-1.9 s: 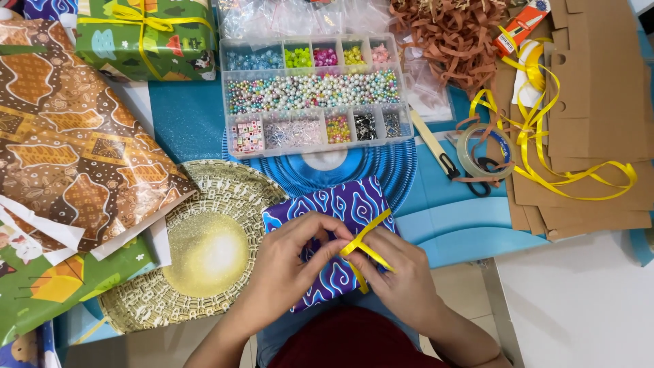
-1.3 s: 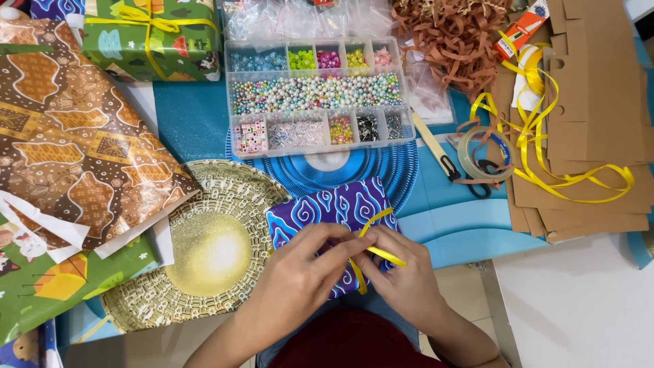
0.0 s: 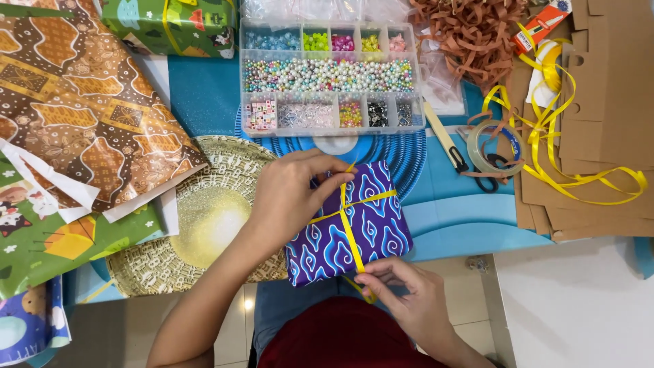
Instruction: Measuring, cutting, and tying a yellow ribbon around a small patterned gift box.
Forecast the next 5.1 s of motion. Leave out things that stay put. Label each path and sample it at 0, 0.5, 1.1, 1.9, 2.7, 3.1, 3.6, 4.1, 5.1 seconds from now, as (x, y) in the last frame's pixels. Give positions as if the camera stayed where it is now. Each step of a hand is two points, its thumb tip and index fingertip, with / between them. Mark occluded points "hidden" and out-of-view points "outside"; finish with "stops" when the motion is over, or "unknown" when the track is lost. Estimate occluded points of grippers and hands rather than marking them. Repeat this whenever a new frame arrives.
purple and blue patterned gift box: (345, 223) (347, 223) (347, 222) (327, 228) (347, 247) (340, 225) (339, 222) (345, 222) (346, 212)
cut length of yellow ribbon: (343, 210) (343, 211) (343, 210) (311, 217) (359, 223) (370, 211) (365, 202) (357, 200) (358, 207)
left hand: (352, 176)/(347, 174) (347, 171)/(334, 173) (339, 170)/(328, 171) (310, 174)/(305, 176) (383, 210)/(383, 199) (381, 201)/(378, 197) (376, 194)/(379, 179) (366, 194)/(364, 186) (374, 188)/(371, 185)
right hand: (360, 285)/(363, 274) (364, 291)/(364, 283) (356, 295)/(358, 291) (351, 288)/(366, 275) (397, 183)/(401, 185) (401, 185)/(403, 192) (388, 179)/(383, 195) (378, 208)/(381, 191) (359, 213)/(353, 206)

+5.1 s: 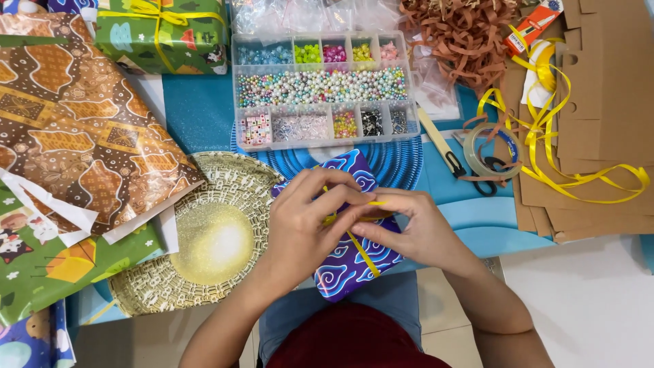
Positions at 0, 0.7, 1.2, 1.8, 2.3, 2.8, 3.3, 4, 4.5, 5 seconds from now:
purple and blue patterned gift box: (342, 225) (347, 223) (348, 224) (349, 221) (354, 227) (356, 212) (355, 216) (361, 219) (363, 215) (360, 226)
cut length of yellow ribbon: (354, 220) (359, 217) (361, 214) (350, 208) (356, 217) (356, 204) (349, 213) (358, 213) (359, 209) (359, 224)
left hand: (368, 202)/(365, 198) (361, 211)/(361, 206) (358, 210)/(359, 204) (338, 206)/(333, 205) (346, 244)/(335, 244) (332, 205)/(324, 225) (350, 177)/(336, 188) (341, 192)/(326, 193) (342, 181)/(336, 180) (328, 197)/(324, 204)
right hand: (356, 225)/(350, 218) (372, 198)/(361, 200) (378, 208)/(364, 207) (379, 210)/(375, 206) (378, 192)/(371, 183) (367, 229)/(371, 218) (347, 268)/(353, 242) (370, 260)/(377, 237) (365, 248)/(366, 239) (375, 273)/(374, 251)

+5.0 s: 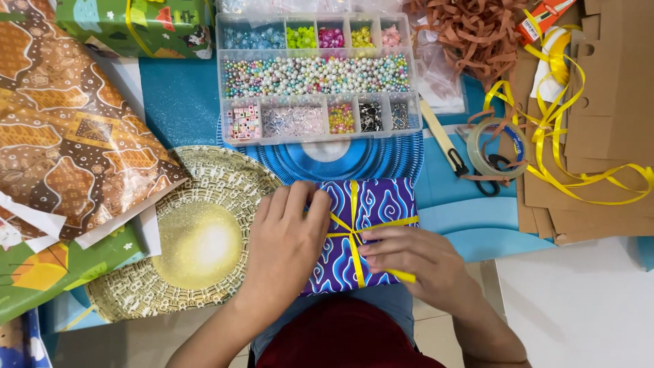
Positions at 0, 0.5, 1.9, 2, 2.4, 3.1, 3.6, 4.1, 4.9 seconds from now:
left hand: (321, 203)/(317, 210) (317, 208)/(322, 202) (325, 224)/(336, 220) (333, 228)/(339, 226) (331, 236)/(341, 231) (341, 238)/(336, 240) (344, 272)/(353, 245) (344, 269)/(356, 242) (347, 267)/(353, 246)
right hand: (370, 284)/(369, 262) (361, 288)/(373, 264) (367, 265)/(371, 257) (368, 263)/(372, 257) (369, 265)/(373, 259) (393, 254)/(385, 260) (391, 204)/(390, 202) (388, 237)/(385, 222) (394, 232)/(389, 223)

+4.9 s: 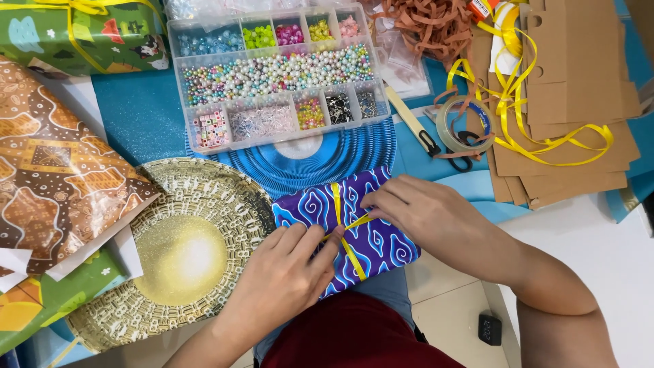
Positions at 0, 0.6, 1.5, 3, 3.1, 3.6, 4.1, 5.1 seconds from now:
left hand: (333, 257)/(337, 235) (332, 260)/(337, 235) (322, 249)/(333, 231) (301, 225)/(306, 231) (312, 226)/(305, 236) (330, 258)/(319, 248) (347, 234)/(339, 230) (341, 242)/(337, 242)
right hand: (375, 217)/(369, 208) (341, 216)/(334, 214) (346, 234)/(343, 235) (366, 225)/(351, 242) (365, 227)/(350, 241) (363, 229)/(353, 243) (361, 232)/(357, 243) (354, 230)/(352, 234)

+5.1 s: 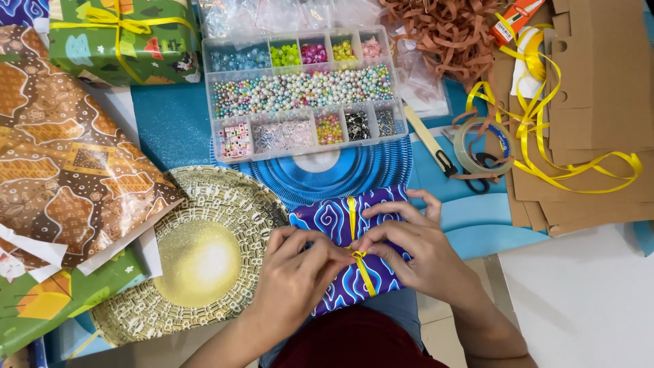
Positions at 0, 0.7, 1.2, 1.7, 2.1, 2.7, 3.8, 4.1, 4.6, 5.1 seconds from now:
left hand: (350, 257)/(347, 256) (355, 245)/(326, 244) (353, 246)/(327, 246) (352, 248)/(324, 238) (354, 252)/(327, 248) (349, 244)/(354, 245) (351, 244)/(347, 245) stops
right hand: (364, 246)/(361, 250) (353, 249)/(354, 243) (357, 252)/(355, 246) (368, 240)/(357, 250) (360, 251)/(358, 249) (363, 258)/(376, 260) (370, 264)/(358, 248) (370, 262)/(356, 247) (370, 267)/(355, 246) (372, 261)/(358, 243)

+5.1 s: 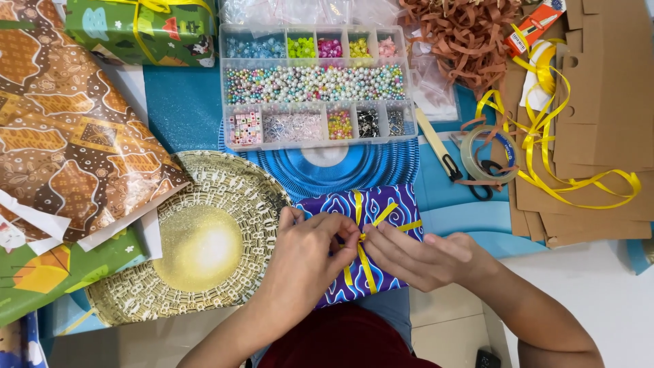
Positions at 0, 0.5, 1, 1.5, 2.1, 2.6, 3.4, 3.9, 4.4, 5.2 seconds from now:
left hand: (355, 239)/(352, 238) (357, 239)/(353, 238) (360, 239)/(356, 236) (348, 231)/(343, 230) (351, 226)/(343, 231) (348, 256)/(342, 246) (361, 235)/(348, 225) (357, 237)/(351, 230) (353, 236)/(354, 233) (352, 245)/(345, 231)
right hand: (378, 257)/(365, 238) (374, 242)/(377, 238) (372, 244)/(380, 243) (377, 250)/(386, 242) (384, 262)/(393, 251) (377, 255)/(384, 237) (378, 247)/(387, 240) (386, 239)/(391, 238) (358, 239)/(363, 236) (387, 251)/(397, 235)

